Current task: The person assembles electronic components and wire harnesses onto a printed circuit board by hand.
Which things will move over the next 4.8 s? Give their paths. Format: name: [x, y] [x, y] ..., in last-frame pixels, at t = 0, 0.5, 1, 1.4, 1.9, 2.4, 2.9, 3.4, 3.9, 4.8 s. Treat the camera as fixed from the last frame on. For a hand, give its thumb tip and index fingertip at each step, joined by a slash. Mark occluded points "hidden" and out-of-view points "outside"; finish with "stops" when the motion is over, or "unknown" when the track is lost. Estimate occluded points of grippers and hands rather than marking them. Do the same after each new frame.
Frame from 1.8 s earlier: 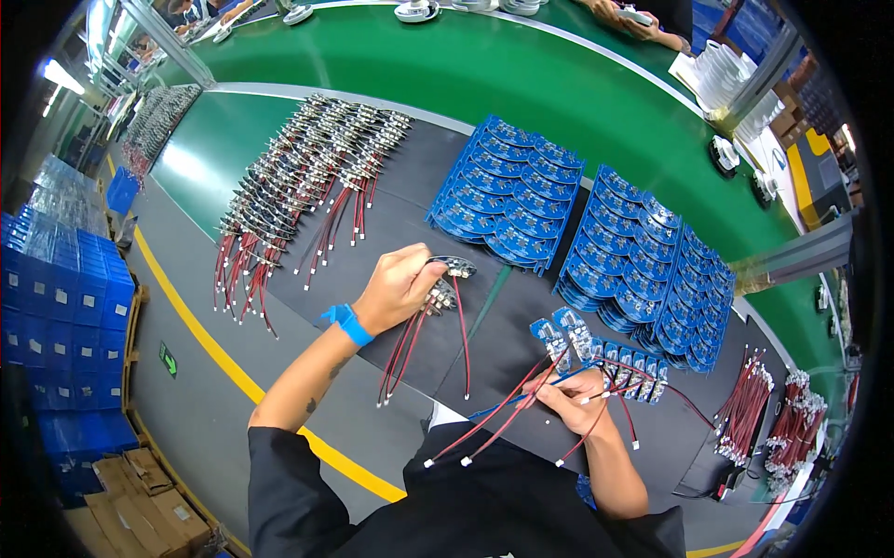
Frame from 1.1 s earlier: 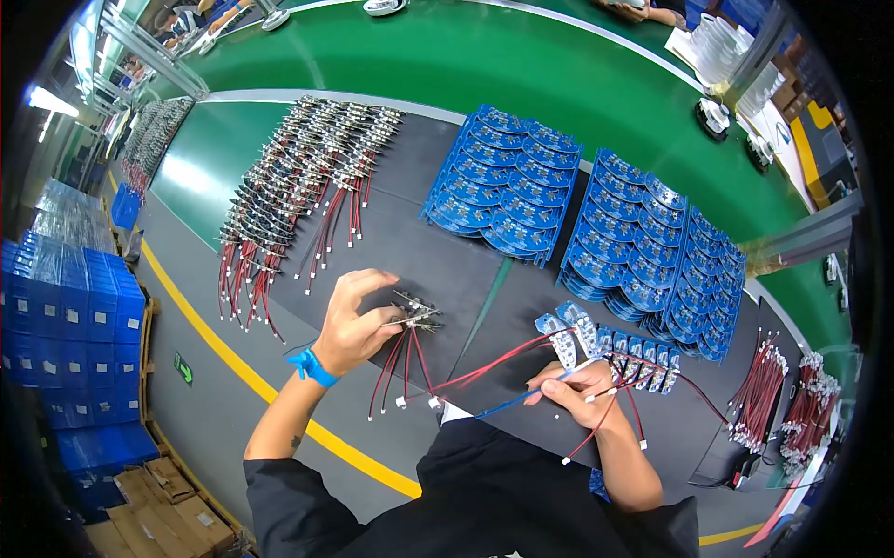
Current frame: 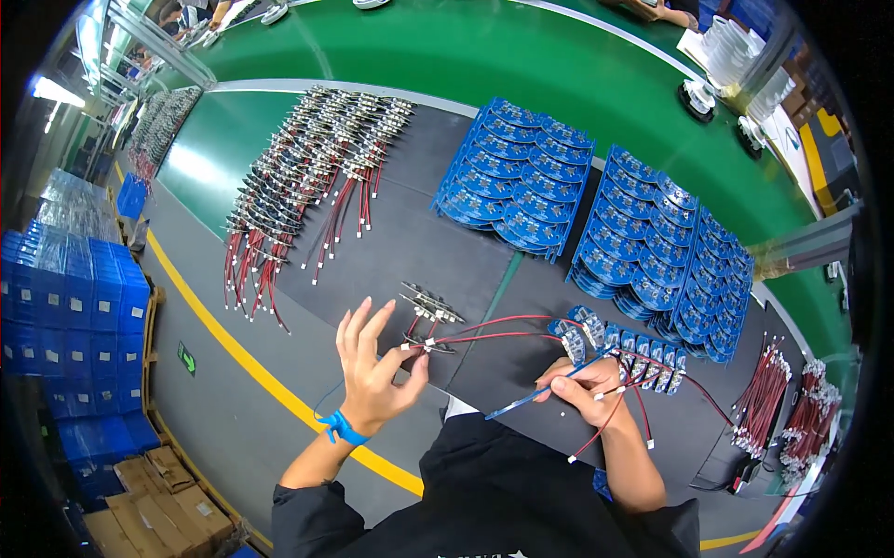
small blue circuit board with red wire: [568, 339] [569, 341] [572, 343] [571, 346] [569, 344] [502, 399] [482, 422] [467, 432] [460, 389] [432, 333]
small blue circuit board with red wire: [590, 326] [590, 328] [592, 330] [590, 332] [588, 330] [521, 380] [500, 406] [492, 414] [472, 366] [320, 393]
thin blue circuit board edge strip: [538, 392] [540, 393] [542, 395] [540, 397] [541, 397] [514, 438] [475, 458] [454, 475] [508, 389] [495, 364]
left hand: [419, 357]/[410, 354] [421, 350]/[417, 348] [426, 337]/[423, 334] [407, 342]/[400, 340] [403, 339]/[396, 328] [453, 357]/[466, 353] [488, 373]/[480, 407] [480, 372]/[476, 419] [463, 357]/[449, 372] [297, 371]/[304, 388]
right hand: [552, 383]/[540, 384] [551, 385]/[540, 386] [552, 386]/[542, 389] [552, 388]/[541, 390] [552, 387]/[542, 391] [513, 446]/[507, 450] [505, 444]/[506, 445] [492, 449]/[483, 455] [538, 344]/[546, 330] [433, 339]/[437, 333]

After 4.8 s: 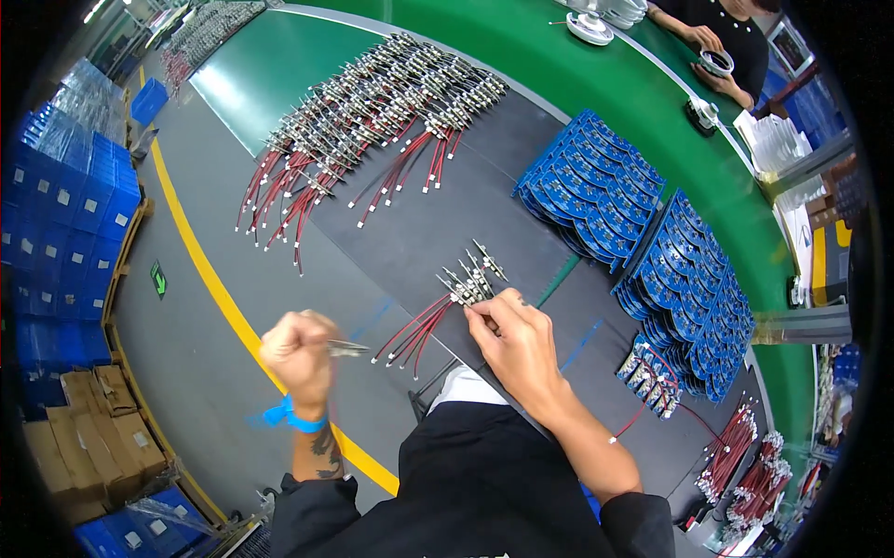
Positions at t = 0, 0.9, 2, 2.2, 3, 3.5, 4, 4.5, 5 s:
bunch of small circuit boards with red wires: [472, 275] [468, 284] [456, 293] [451, 300] [411, 185] [412, 146] [410, 149] [416, 148] [408, 150]
small blue circuit board with red wire: [344, 347] [414, 330] [437, 308] [433, 317] hidden hidden hidden hidden hidden
left hand: [327, 317]/[323, 338] [436, 326]/[427, 308] [432, 322]/[429, 311] [428, 332]/[424, 320] [390, 217]/[385, 210] [392, 169]/[385, 165] [388, 173]/[385, 169] [400, 187]/[395, 162] [406, 195]/[393, 162]
right hand: [477, 317]/[482, 311] [466, 330]/[473, 324] [499, 304]/[498, 294] [494, 309]/[492, 297] [447, 186]/[445, 177] [442, 145]/[442, 143] [434, 163]/[439, 162] [442, 166]/[445, 160] [438, 177]/[439, 160]

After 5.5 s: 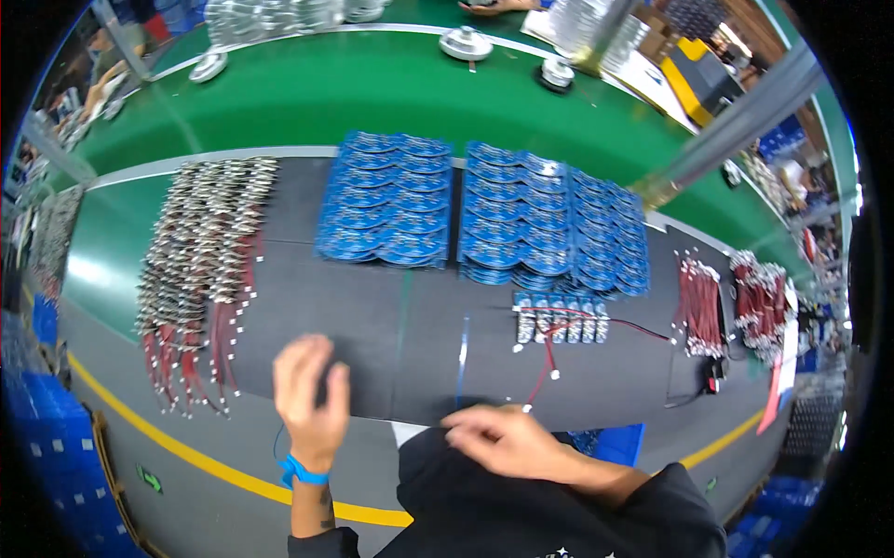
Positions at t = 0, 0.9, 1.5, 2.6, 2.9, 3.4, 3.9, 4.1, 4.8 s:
blue panel of circuit boards with red wires: [560, 318] [507, 355] [470, 356] [430, 372] [418, 355] [434, 356] [437, 354] [432, 359] [402, 395]
left hand: [333, 368]/[326, 345] [443, 381]/[465, 368] [431, 411]/[440, 391] [400, 384]/[410, 374] [399, 378]/[402, 379] [461, 433]/[443, 439] [453, 436]/[444, 450] [451, 437]/[447, 453] [368, 375]/[388, 380]
right hand: [455, 440]/[451, 426] [515, 414]/[508, 408] [499, 350]/[483, 345] [451, 317]/[436, 330] [436, 336]/[422, 346] [450, 322]/[434, 348] [453, 322]/[435, 350] [448, 322]/[424, 346] [414, 331]/[401, 331]

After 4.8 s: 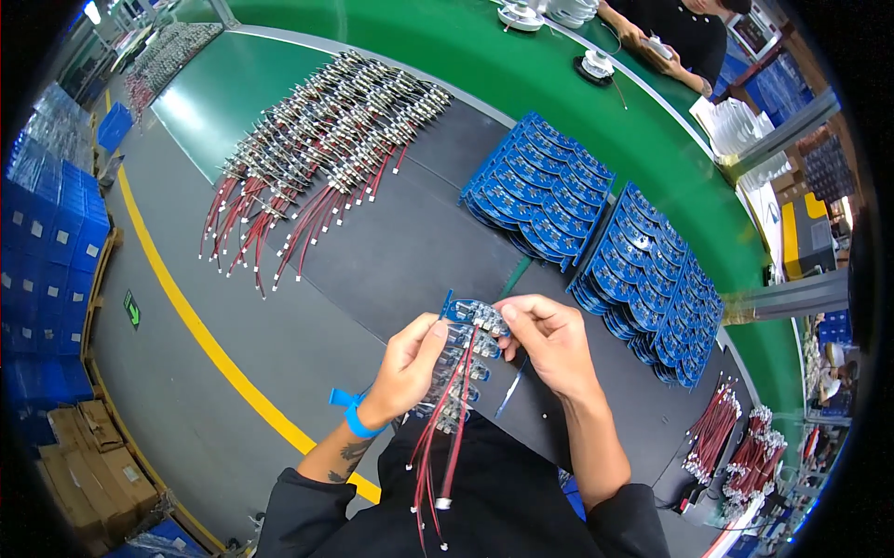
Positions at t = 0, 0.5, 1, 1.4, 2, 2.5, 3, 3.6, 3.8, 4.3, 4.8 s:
blue panel of circuit boards with red wires: [458, 360] [408, 373] [372, 392] [362, 375] [342, 389] [407, 382] [373, 408] [416, 378] [398, 403] [394, 380] [377, 425]
thin blue circuit board edge strip: hidden hidden hidden hidden hidden [419, 316] [359, 342] [437, 309] [429, 318] [398, 301] [405, 326]
bunch of small circuit boards with red wires: hidden hidden [399, 329] [441, 269] [434, 285] stops
left hand: [441, 325]/[454, 341] [400, 331]/[417, 339] [376, 326]/[391, 344] [344, 332]/[363, 331] [333, 331]/[354, 355] [404, 338]/[418, 347] [362, 354]/[381, 377] [399, 357]/[417, 374] [385, 355]/[406, 385] [372, 345]/[399, 353] [358, 381]/[392, 417]
right hand: [511, 307]/[496, 302] [462, 326]/[450, 321] [445, 327]/[436, 323] [470, 295]/[472, 273] [474, 308]/[470, 297] [433, 374]/[435, 358] [446, 341]/[442, 333] [446, 366]/[438, 351] [444, 361]/[435, 350] [431, 373]/[424, 350] [444, 370]/[440, 359]

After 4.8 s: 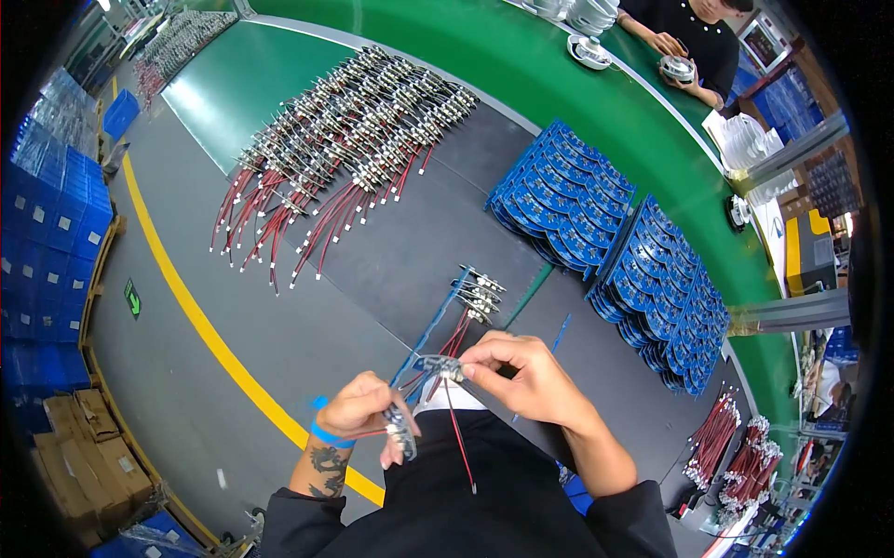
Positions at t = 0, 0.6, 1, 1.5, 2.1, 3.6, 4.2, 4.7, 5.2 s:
blue panel of circuit boards with red wires: [400, 428] [452, 396] [449, 415] [455, 416] hidden hidden hidden hidden hidden
thin blue circuit board edge strip: [430, 329] [425, 316] [422, 333] [429, 331] [382, 305] [593, 351] stops
bunch of small circuit boards with red wires: [478, 293] [478, 293] [478, 293] [478, 293] [475, 303] [491, 298] [490, 300] [477, 303] [440, 316]
left hand: [382, 384]/[413, 420] [434, 397]/[419, 407] [435, 426]/[410, 443] [438, 417]/[411, 444] [419, 380]/[389, 409] [438, 343]/[434, 341] [453, 341]/[447, 337] [448, 345]/[441, 342] [419, 360]/[399, 305]
right hand: [468, 374]/[464, 363] [473, 395]/[466, 387] [468, 415]/[459, 406] [477, 414]/[468, 406] [472, 342]/[480, 325] [490, 337]/[496, 326] [495, 331]/[497, 324] [500, 304]/[496, 291] [478, 326]/[480, 311]

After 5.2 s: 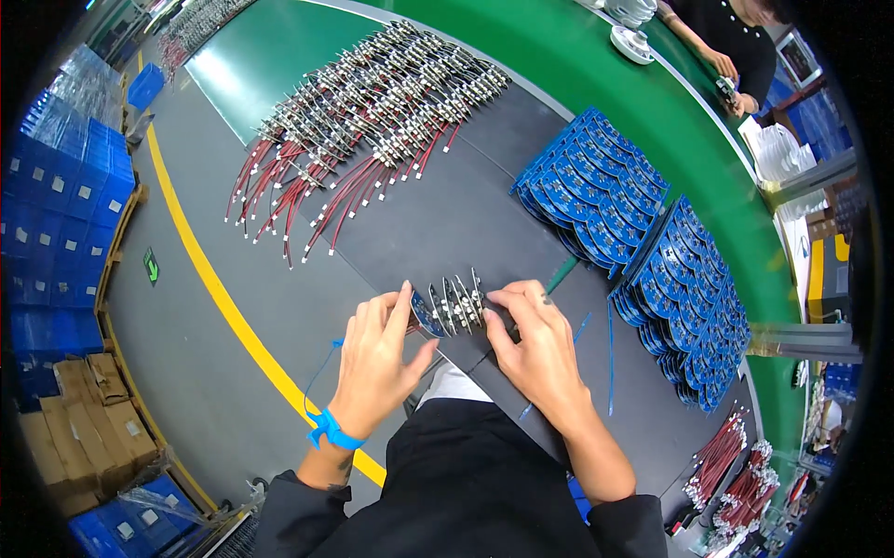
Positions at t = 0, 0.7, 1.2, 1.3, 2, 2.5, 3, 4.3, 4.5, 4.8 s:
left hand: [429, 346]/[412, 287] [463, 359]/[430, 270] [478, 340]/[455, 267] [474, 337]/[457, 268] [474, 335]/[457, 273] [472, 330]/[453, 273] [473, 330]/[452, 263] [426, 357]/[409, 308] [422, 347]/[383, 303] [419, 346]/[409, 334]
right hand: [494, 316]/[497, 301] [476, 319]/[468, 291] [480, 315]/[476, 296] [482, 315]/[482, 301] [482, 311]/[489, 302] [491, 304]/[487, 284] [473, 312]/[478, 287] [441, 359]/[435, 337] [443, 347]/[444, 332] [445, 343]/[445, 333]

